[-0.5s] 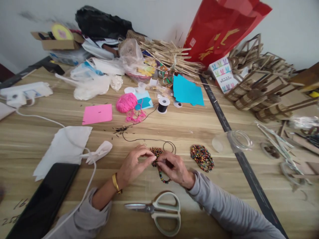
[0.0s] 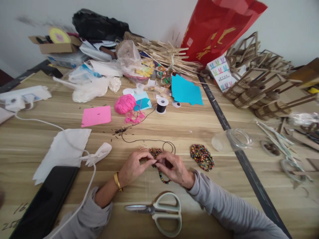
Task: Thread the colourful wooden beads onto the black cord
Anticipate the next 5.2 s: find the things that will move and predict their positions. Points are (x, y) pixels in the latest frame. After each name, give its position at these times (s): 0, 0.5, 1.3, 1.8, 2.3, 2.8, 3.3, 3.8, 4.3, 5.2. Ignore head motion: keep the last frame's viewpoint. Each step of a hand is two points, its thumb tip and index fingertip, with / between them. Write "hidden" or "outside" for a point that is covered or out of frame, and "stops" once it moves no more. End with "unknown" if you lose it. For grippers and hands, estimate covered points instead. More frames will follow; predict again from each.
left hand: (156, 159)/(154, 164) (156, 161)/(154, 163) (146, 151)/(150, 151) (147, 152)/(152, 151) (149, 155)/(153, 154) (148, 151)/(155, 147) (153, 163)/(164, 152) (152, 160)/(162, 151) (153, 167)/(154, 168) (155, 164)/(154, 166)

